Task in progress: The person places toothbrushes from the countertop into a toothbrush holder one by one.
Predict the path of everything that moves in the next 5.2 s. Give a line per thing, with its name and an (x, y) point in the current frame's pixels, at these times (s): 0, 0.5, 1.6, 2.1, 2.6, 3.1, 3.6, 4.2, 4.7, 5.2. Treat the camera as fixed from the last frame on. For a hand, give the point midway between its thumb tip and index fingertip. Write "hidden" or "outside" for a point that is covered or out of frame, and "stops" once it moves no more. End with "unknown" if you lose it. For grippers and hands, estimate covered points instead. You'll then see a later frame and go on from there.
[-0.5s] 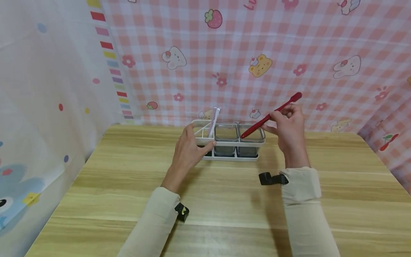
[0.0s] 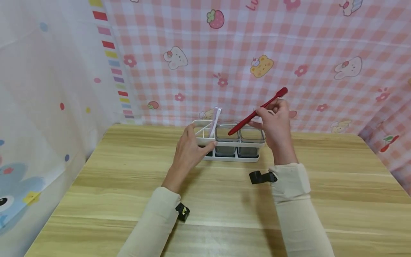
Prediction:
red toothbrush: (258, 112) (245, 111) (228, 115) (225, 118) (222, 121) (219, 123) (217, 125) (215, 127) (214, 129) (213, 130)
right hand: (258, 106) (244, 106) (229, 110) (226, 112) (223, 113) (220, 117) (218, 120) (216, 122) (215, 124) (213, 126)

